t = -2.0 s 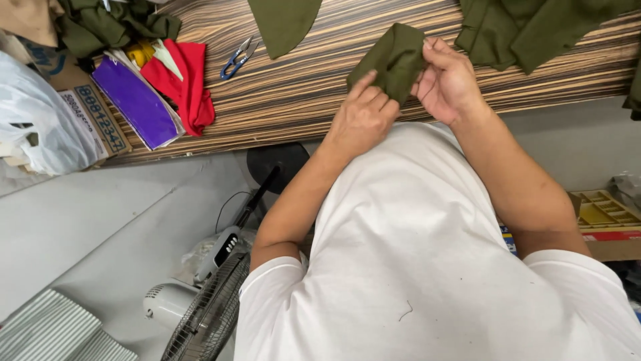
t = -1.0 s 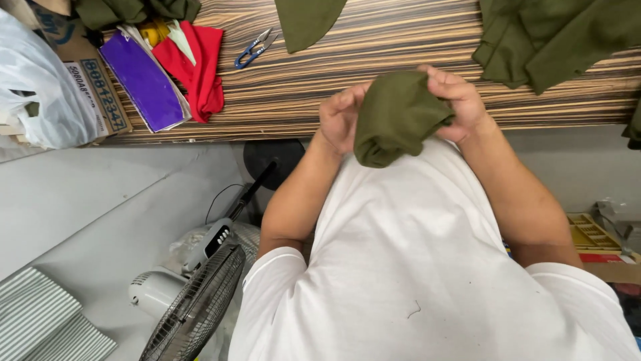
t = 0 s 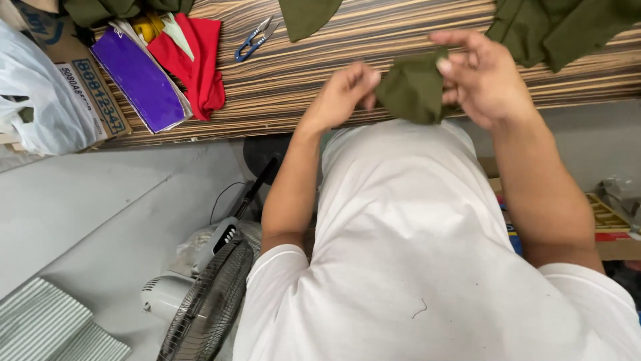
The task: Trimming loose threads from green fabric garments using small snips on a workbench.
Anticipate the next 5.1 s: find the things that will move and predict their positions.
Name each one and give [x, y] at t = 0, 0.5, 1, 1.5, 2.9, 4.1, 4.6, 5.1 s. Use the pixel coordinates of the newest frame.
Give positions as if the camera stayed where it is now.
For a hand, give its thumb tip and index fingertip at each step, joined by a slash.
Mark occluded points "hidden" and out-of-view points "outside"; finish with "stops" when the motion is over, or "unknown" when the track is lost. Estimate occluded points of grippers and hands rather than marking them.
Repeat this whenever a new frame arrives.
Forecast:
olive green fabric piece: [413, 88] [405, 70] stops
olive green fabric piece: [306, 14] [368, 35] [351, 89] [357, 102] [376, 112] [371, 112] [360, 117] [364, 105]
left hand: [375, 75]/[370, 85] [349, 31]/[354, 40] [338, 65]/[356, 63] [320, 76]/[340, 94] [329, 91]/[334, 72] [312, 99]/[313, 118] [336, 94]/[341, 95] [348, 90]/[342, 85]
right hand: [440, 61]/[437, 40] [399, 44]/[400, 33] [364, 86]/[371, 47] [368, 79]/[369, 73] [435, 72]/[415, 71] [418, 121]/[416, 131] [392, 109]/[378, 102] [375, 116]/[377, 104]

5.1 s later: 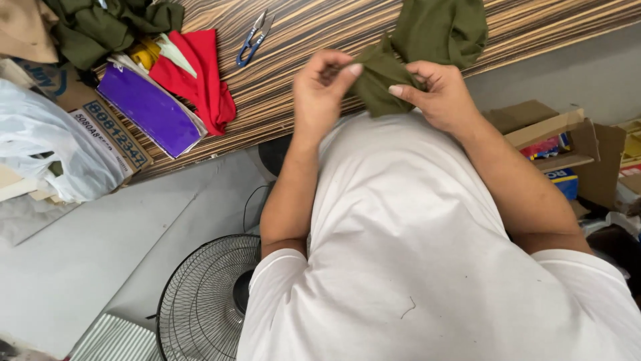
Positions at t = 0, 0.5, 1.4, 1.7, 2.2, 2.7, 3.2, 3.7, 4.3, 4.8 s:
olive green fabric piece: [382, 80] [380, 67] [397, 96] [404, 99] [399, 108] [385, 106] [395, 103] [391, 99] [381, 104] [373, 64]
left hand: [362, 70]/[355, 65] [336, 44]/[339, 42] [351, 62]/[359, 60] [365, 75]/[356, 51] [384, 109]/[369, 113] [354, 103]/[349, 108] [331, 84]/[327, 91] [328, 74]/[326, 83] [322, 61]/[320, 71] [311, 58]/[313, 61]
right hand: [394, 90]/[394, 76] [429, 74]/[416, 52] [425, 109]/[408, 71] [442, 121]/[408, 75] [434, 110]/[419, 72] [413, 89]/[419, 80] [449, 76]/[452, 87] [458, 66]/[450, 80] [440, 81]/[439, 86] [424, 39]/[432, 38]

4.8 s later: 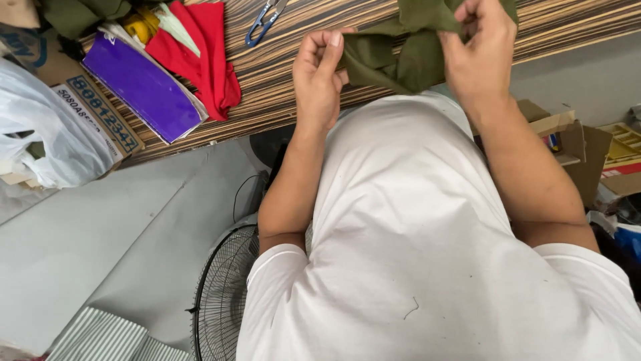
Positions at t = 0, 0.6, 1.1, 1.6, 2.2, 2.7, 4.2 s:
olive green fabric piece: [401, 52] [397, 44] [385, 44] [386, 60] [399, 55] [401, 47] [487, 6]
left hand: [337, 42]/[338, 45] [347, 38]/[342, 32] [355, 46]/[345, 43] [349, 30]/[351, 30] [346, 25]/[345, 23] [412, 87]/[424, 62] [417, 34]/[388, 37]
right hand: [454, 28]/[465, 27] [437, 18]/[452, 28] [406, 26]/[420, 19] [437, 10]/[434, 15] [436, 29]/[448, 14] [428, 25]/[429, 11] outside

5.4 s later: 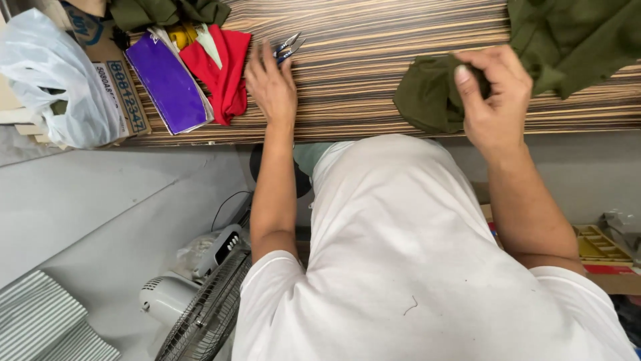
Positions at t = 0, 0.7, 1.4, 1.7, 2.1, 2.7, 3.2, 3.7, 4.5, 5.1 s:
olive green fabric piece: [433, 95] [419, 109] [416, 104] [415, 107] [412, 105] [404, 106] [406, 98] [410, 105] [423, 97] [422, 98]
blue-handled thread snips: [286, 48] [372, 82] [380, 105] [387, 103] [371, 99] [357, 78] [382, 114] [366, 90] hidden hidden
left hand: [287, 59]/[269, 43] [409, 96]/[400, 77] [395, 107]/[402, 81] [395, 106]/[403, 89] [398, 96]/[395, 90] [374, 82]/[375, 84] [411, 107]/[412, 102] [394, 90]/[389, 81] [425, 120]/[424, 78] [423, 119]/[422, 77]
right hand: [461, 68]/[458, 56] [420, 109]/[436, 97] [422, 97]/[441, 89] [414, 101]/[433, 93] [406, 110]/[424, 92] [421, 108]/[431, 89] [389, 122]/[403, 87] [437, 88]/[418, 80] [457, 90]/[427, 80] [455, 88]/[420, 79]

